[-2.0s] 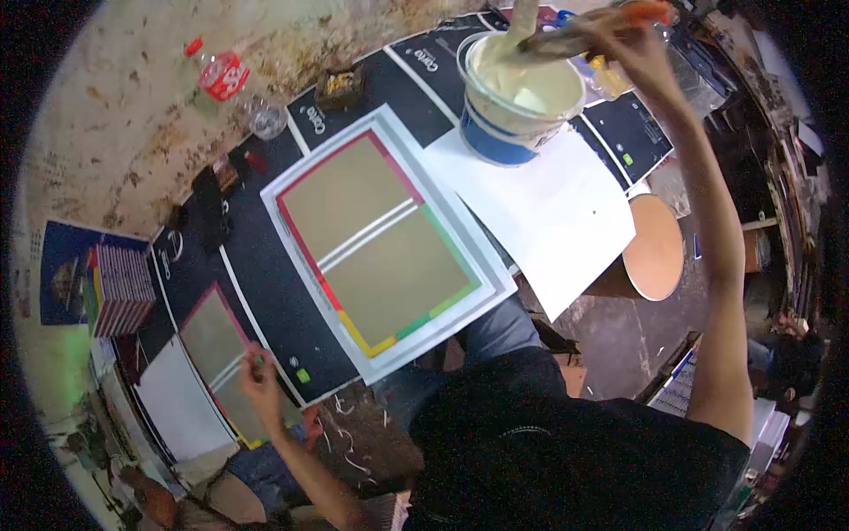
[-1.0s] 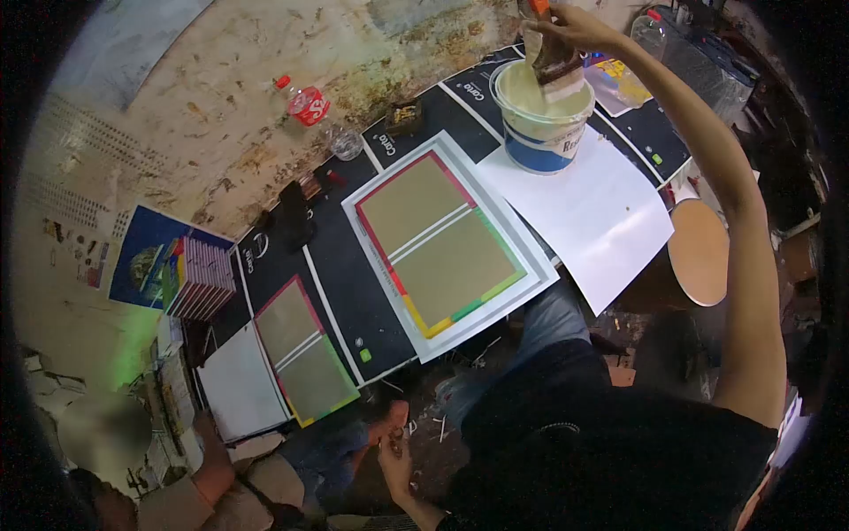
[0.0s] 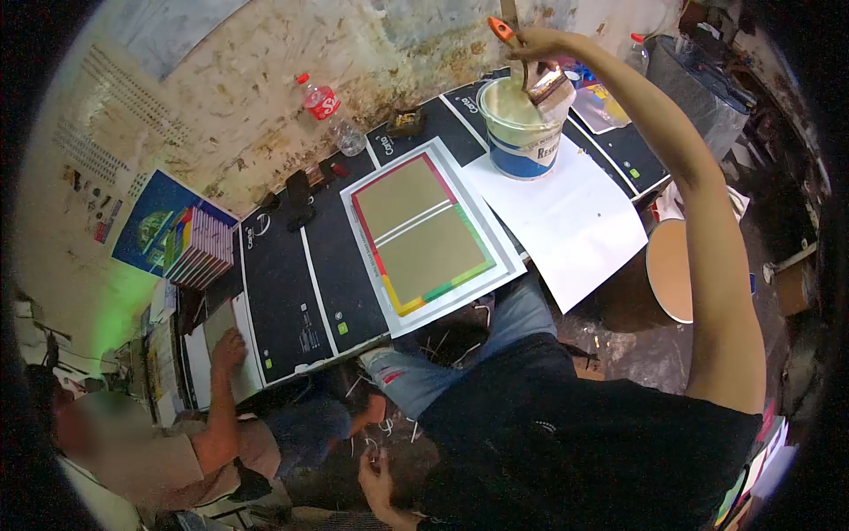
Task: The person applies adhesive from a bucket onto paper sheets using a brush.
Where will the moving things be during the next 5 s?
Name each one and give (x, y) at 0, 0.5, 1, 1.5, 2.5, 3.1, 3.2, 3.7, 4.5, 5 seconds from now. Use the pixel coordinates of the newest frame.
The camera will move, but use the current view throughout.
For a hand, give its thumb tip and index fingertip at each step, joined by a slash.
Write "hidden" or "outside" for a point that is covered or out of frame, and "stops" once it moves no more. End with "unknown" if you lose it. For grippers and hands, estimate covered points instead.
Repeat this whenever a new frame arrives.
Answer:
wide brush with orange-tipped handle: (533, 66) (450, 78) (351, 177) (478, 151) (411, 214) (425, 260) (447, 265) (438, 244) (447, 179) (424, 166)
left hand: (382, 452)/(370, 448) (354, 328)/(342, 310) (392, 265)/(376, 254) (346, 178)/(351, 183) (377, 261)/(391, 263) (362, 270)/(383, 271) (363, 270)/(383, 272) (366, 275)/(390, 275) (372, 270)/(391, 272) (380, 265)/(395, 267)
right hand: (506, 59)/(526, 57) (423, 87)/(439, 74) (343, 180)/(332, 159) (481, 144)/(472, 143) (405, 211)/(413, 204) (428, 259)/(416, 261) (457, 267)/(444, 275) (429, 246)/(437, 243) (441, 186)/(448, 181) (416, 170)/(422, 164)

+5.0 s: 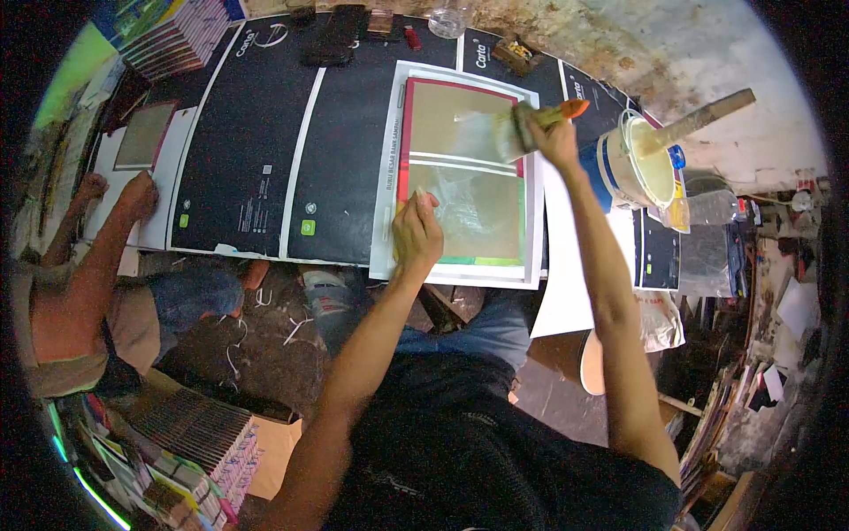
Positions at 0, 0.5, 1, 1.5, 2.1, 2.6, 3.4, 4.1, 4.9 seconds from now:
wide brush with orange-tipped handle: (535, 123) (526, 159) (495, 157) (479, 197) (579, 257) (616, 302) (599, 258) (592, 247) (584, 237)
left hand: (423, 195)/(432, 204) (415, 196)/(427, 206) (418, 191)/(428, 204) (388, 197)/(415, 203) (400, 192)/(420, 199) (414, 191)/(426, 202) (427, 188)/(432, 199) (427, 194)/(435, 201) (435, 204)/(437, 210)
right hand: (525, 120)/(531, 118) (523, 160)/(520, 151) (488, 159)/(495, 156) (485, 204)/(464, 189) (575, 264)/(563, 248) (621, 298)/(621, 292) (612, 262)/(605, 252) (611, 264)/(601, 252) (617, 241)/(599, 237)

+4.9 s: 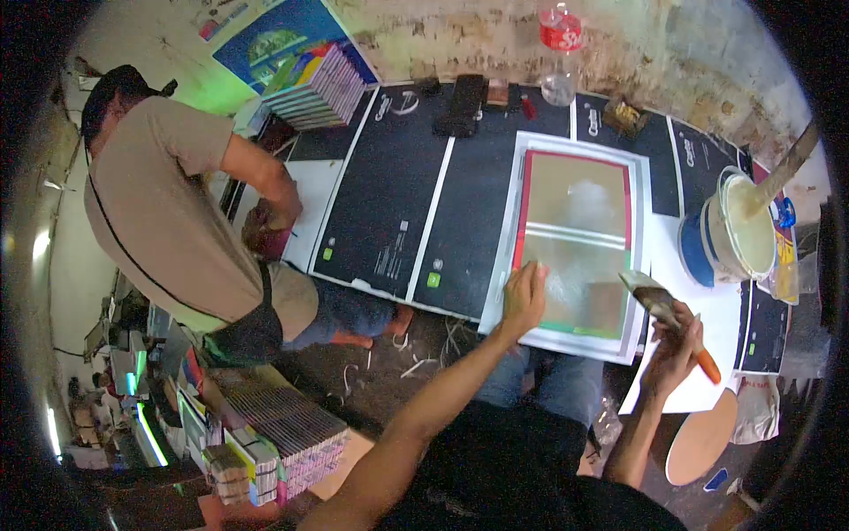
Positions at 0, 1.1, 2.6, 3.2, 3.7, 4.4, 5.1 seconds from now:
wide brush with orange-tipped handle: (666, 315) (639, 163) (546, 114) (631, 155) (662, 228) (687, 279) (541, 192)
left hand: (539, 274)/(542, 278) (538, 269)/(545, 275) (543, 273)/(548, 276) (539, 272)/(543, 278) (541, 267)/(544, 274) (517, 175)/(537, 198) (595, 137)/(575, 153)
right hand: (696, 320)/(681, 315) (635, 168)/(637, 158) (553, 123)/(554, 111) (634, 160)/(637, 150) (656, 228)/(657, 225) (683, 276)/(692, 270) (540, 212)/(535, 187)

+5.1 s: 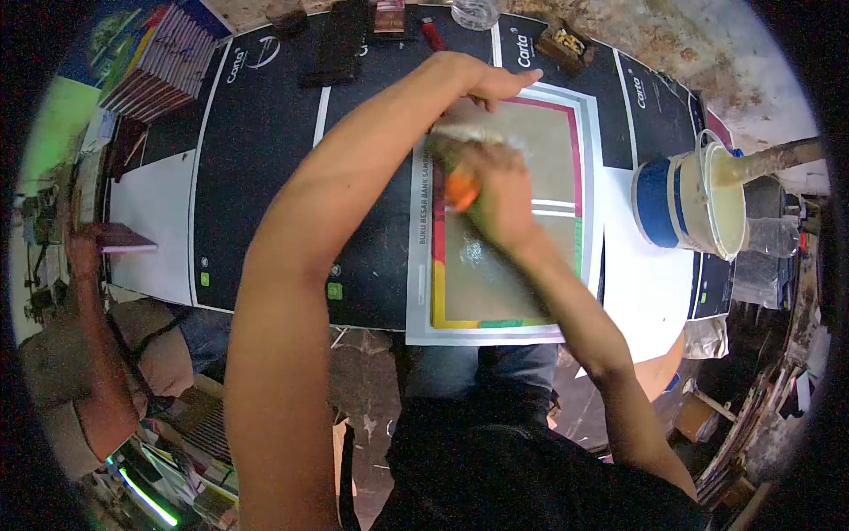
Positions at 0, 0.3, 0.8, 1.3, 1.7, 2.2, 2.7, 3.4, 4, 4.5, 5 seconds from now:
wide brush with orange-tipped handle: (467, 159) (489, 200) (462, 283) (448, 322) (466, 382) (492, 339) (459, 364) (581, 341) (596, 300) (578, 206) (596, 313)
left hand: (545, 78)/(506, 92) (548, 85)/(507, 106) (550, 96)/(504, 98) (547, 101)/(506, 92) (543, 99)/(510, 90) (544, 90)/(507, 89) (548, 95)/(506, 92) (462, 353)/(456, 324) (460, 347)/(449, 319) (464, 347)/(449, 317) (473, 344)/(453, 322)
right hand: (467, 188)/(458, 152) (499, 211)/(489, 176) (471, 300)/(455, 264) (457, 339)/(435, 310) (479, 388)/(452, 370) (502, 364)/(481, 339) (474, 367)/(454, 345) (580, 341)/(585, 342) (591, 301)/(596, 295) (570, 211)/(580, 200) (594, 315)/(595, 311)

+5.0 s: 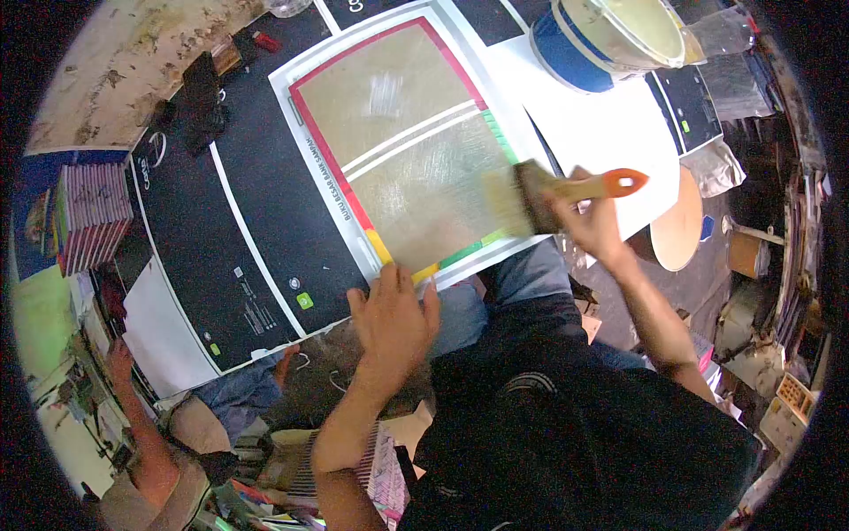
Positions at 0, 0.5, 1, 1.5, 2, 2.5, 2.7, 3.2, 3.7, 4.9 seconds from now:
wide brush with orange-tipped handle: (553, 194) (545, 90) outside (255, 59) (382, 7) (469, 58) (554, 94) (712, 177) (444, 112) (440, 100)
book cover board with colored edges: (411, 141) (411, 141) (397, 142) (398, 144) (396, 141) (400, 141) (398, 141) (396, 139) stops
left hand: (431, 288)/(406, 276) (346, 167)/(316, 167) (419, 246)/(390, 210) (411, 245)/(384, 209) (379, 218)/(345, 186) (381, 224)/(347, 194) (381, 221)/(347, 193) (320, 172)/(313, 178) (326, 169)/(320, 181) (326, 169)/(322, 181)
right hand: (552, 197)/(552, 193) (531, 83)/(540, 78) (366, 4)/outside (262, 66)/(261, 55) (380, 7)/outside (466, 55)/(483, 51) (536, 87)/(553, 89) (714, 173)/(712, 161) (436, 111)/(443, 99) (455, 112)/(430, 114)

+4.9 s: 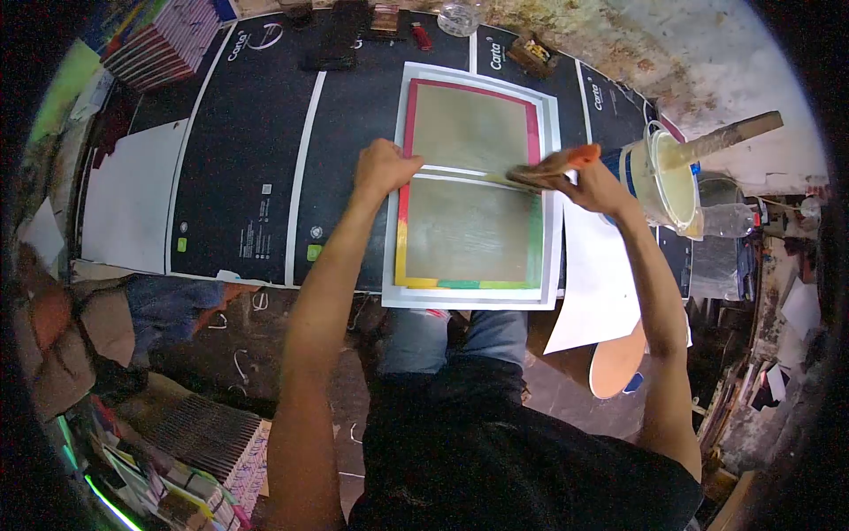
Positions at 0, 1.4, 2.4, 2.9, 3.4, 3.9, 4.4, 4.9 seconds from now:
wide brush with orange-tipped handle: (547, 170) (640, 296) (679, 176) (735, 188) (712, 184) (676, 123) (568, 171) (537, 230)
book cover board with colored edges: (468, 177) (220, 202) stops
left hand: (415, 161)/(400, 168) (175, 182)/(158, 180) (295, 300)/(289, 285) (317, 303)/(311, 285) (337, 330)/(330, 310) (463, 247)/(462, 233) (473, 212)/(473, 221) (429, 217)/(449, 227)
right hand: (550, 183)/(536, 174) (650, 300)/(648, 292) (684, 171)/(690, 169) (756, 174)/(741, 183) (722, 155)/(714, 174) (656, 116)/(676, 105) (574, 166)/(572, 170) (533, 221)/(537, 227)

